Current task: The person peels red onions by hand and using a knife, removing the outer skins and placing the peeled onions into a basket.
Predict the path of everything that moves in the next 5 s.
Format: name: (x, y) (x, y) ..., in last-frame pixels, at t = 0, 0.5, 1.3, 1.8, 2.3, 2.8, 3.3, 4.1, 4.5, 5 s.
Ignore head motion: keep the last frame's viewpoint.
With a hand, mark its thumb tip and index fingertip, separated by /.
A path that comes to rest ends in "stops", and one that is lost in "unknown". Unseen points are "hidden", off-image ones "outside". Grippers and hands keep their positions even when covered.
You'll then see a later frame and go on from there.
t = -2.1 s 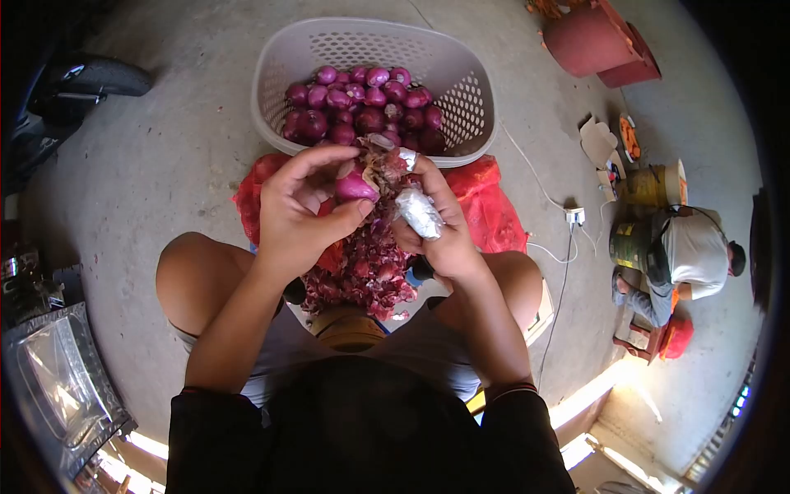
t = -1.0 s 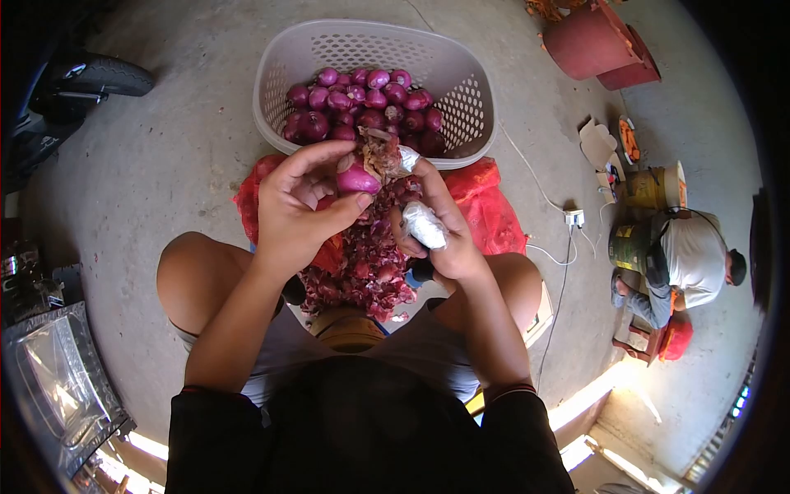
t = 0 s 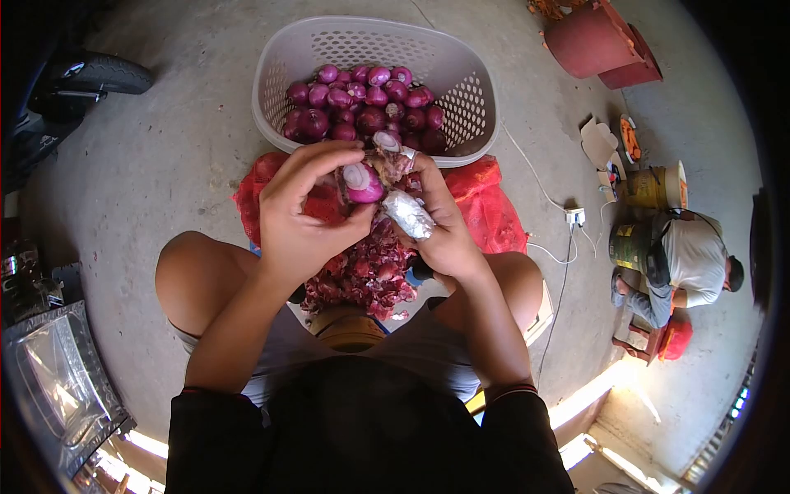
small red onion: (362, 183) (358, 186) (349, 179) (364, 189) (364, 187) (353, 170) (377, 199) (395, 196) (400, 199) (390, 196)
left hand: (367, 205)/(359, 152) (369, 206)/(356, 153) (355, 213)/(354, 144) (365, 217)/(369, 155) (369, 221)/(359, 155) (351, 194)/(330, 144) (386, 217)/(383, 187) (380, 204)/(377, 166) (372, 207)/(378, 177) (374, 213)/(378, 167)
right hand: (386, 209)/(389, 152) (383, 204)/(383, 155) (412, 215)/(396, 171) (407, 210)/(394, 171) (404, 217)/(391, 171) (400, 222)/(401, 179) (394, 191)/(407, 167) (420, 182)/(419, 172) (419, 185)/(426, 169) (397, 206)/(425, 166)

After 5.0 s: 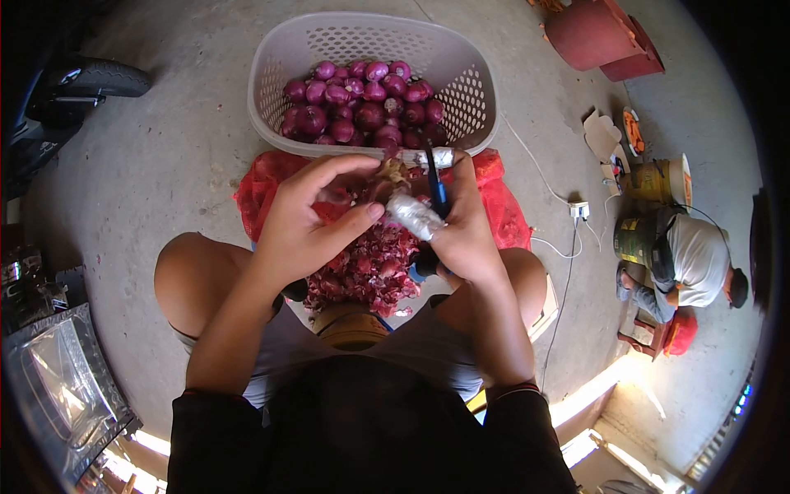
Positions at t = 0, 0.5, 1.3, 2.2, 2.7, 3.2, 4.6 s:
small red onion: (386, 193) (391, 204) (381, 197) (369, 176) (366, 176) (359, 180) (349, 176)
blue-handled knife: (438, 194) (420, 205) (417, 200) (424, 189) (424, 194) (425, 190) hidden
left hand: (370, 211)/(373, 163) (375, 205)/(370, 175) (363, 187)/(352, 149) (361, 194)/(365, 160) (373, 196)/(360, 151) (372, 199)/(354, 147) (358, 198)/(340, 144)
right hand: (394, 203)/(422, 161) (385, 232)/(425, 166) (376, 220)/(427, 160) (380, 190)/(414, 163) (384, 200)/(417, 142) (385, 194)/(404, 146) (386, 195)/(390, 154)

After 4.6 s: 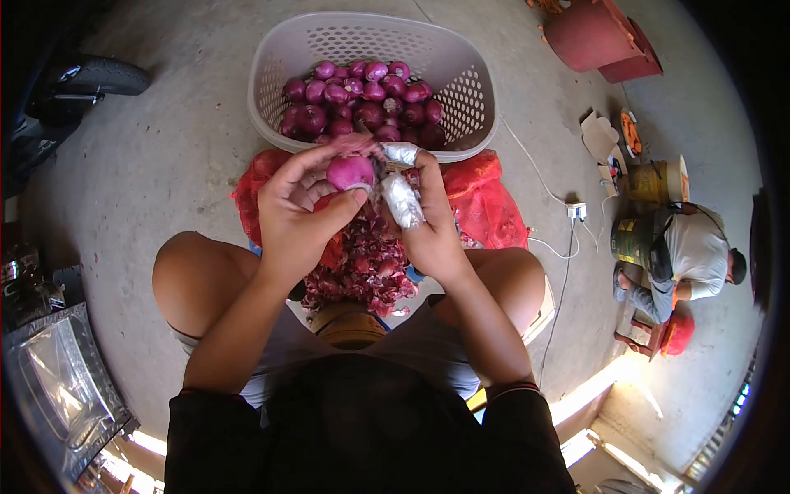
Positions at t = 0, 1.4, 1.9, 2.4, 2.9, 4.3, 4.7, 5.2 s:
small red onion: (351, 174) (382, 212) (384, 212) (362, 194) (359, 176) (340, 159) (362, 173) (356, 174)
blue-handled knife: hidden hidden hidden (445, 227) (409, 220) hidden (422, 221) (433, 199)
left hand: (360, 196)/(342, 142) (367, 233)/(387, 189) (369, 224)/(391, 204) (363, 221)/(350, 176) (366, 202)/(342, 142) (307, 169)/(330, 126) (348, 185)/(352, 142) (361, 196)/(347, 139)
right hand: (387, 193)/(391, 153) (432, 217)/(420, 176) (415, 216)/(401, 183) (429, 198)/(409, 168) (398, 239)/(414, 162) (413, 223)/(413, 173) (412, 233)/(419, 192) (424, 221)/(422, 168)

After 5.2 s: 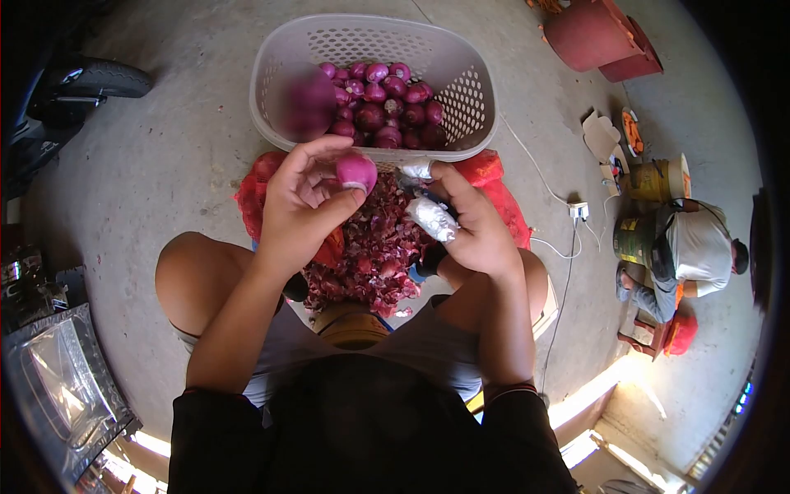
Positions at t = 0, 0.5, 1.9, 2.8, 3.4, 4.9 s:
small red onion: (355, 173) (371, 185) (357, 169) (368, 182) (368, 183) (354, 165)
blue-handled knife: (432, 198) hidden (420, 214) hidden hidden (424, 202)
left hand: (360, 194)/(347, 138) (363, 207)/(354, 132) (340, 172)/(350, 138) (369, 192)/(343, 129) (371, 199)/(346, 128) (338, 165)/(349, 134)
right hand: (423, 219)/(421, 167) (408, 198)/(406, 161) (420, 209)/(409, 202) (418, 223)/(410, 218) (427, 225)/(413, 208) (419, 219)/(411, 198)

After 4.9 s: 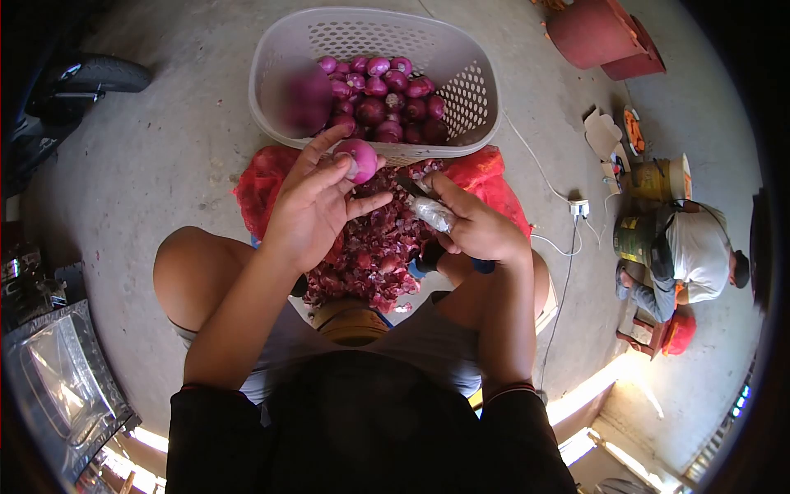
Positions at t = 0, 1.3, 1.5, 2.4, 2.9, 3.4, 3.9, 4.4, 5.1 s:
large dark red onion: hidden hidden hidden hidden hidden hidden (338, 181) (346, 184) (345, 201)
blue-handled knife: (427, 199) (427, 191) (426, 192) (419, 193) (425, 193) (430, 183) (383, 200) stops
red mesh sack: (264, 189) (264, 189) (264, 189) (285, 185) (283, 185) (280, 187) (261, 182) stops
left hand: (340, 160)/(350, 128) (328, 174)/(329, 164) (317, 228)/(312, 228) (265, 171)/(259, 166) (260, 164)/(257, 159) (265, 173)/(265, 181) (319, 158)/(351, 158) (319, 155)/(352, 149) (318, 162)/(357, 163)
right hand: (421, 216)/(413, 194) (440, 214)/(426, 190) (436, 206)/(424, 184) (423, 207)/(420, 178) (431, 208)/(423, 175) (449, 204)/(437, 168) (399, 230)/(393, 167) (403, 225)/(384, 171) (385, 227)/(373, 182)

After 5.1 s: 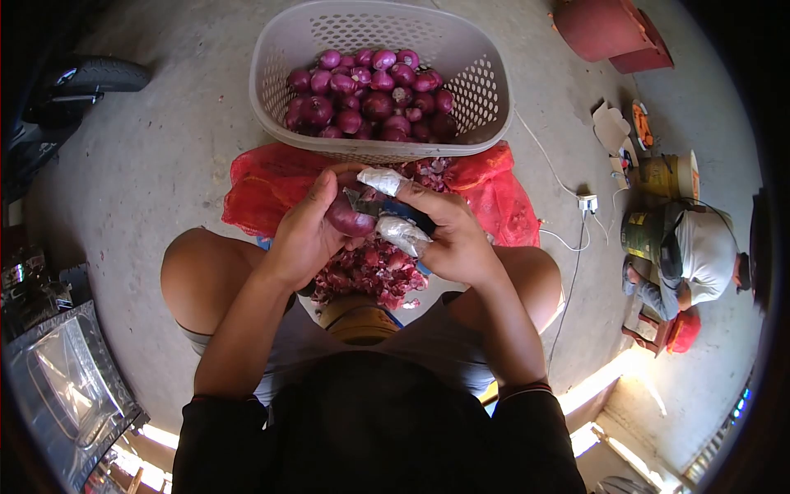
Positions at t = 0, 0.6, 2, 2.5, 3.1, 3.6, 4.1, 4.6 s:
large dark red onion: (353, 210) (357, 211) (344, 205) (362, 200) (357, 190) (362, 194) (369, 205) (362, 198)
blue-handled knife: (397, 209) (400, 202) (429, 225) (411, 204) (438, 214) (425, 208) (418, 214) (411, 202)
left hand: (323, 170)/(365, 169) (328, 173)/(370, 164) (329, 199)/(335, 165) (330, 188)/(355, 155) (336, 178)/(347, 149) (324, 171)/(362, 146) (335, 181)/(374, 159) (332, 184)/(361, 152)
right hand: (395, 236)/(383, 190) (394, 225)/(382, 182) (434, 233)/(439, 176) (412, 236)/(399, 177) (437, 228)/(445, 185) (439, 239)/(424, 179) (415, 237)/(401, 192) (407, 226)/(395, 188)

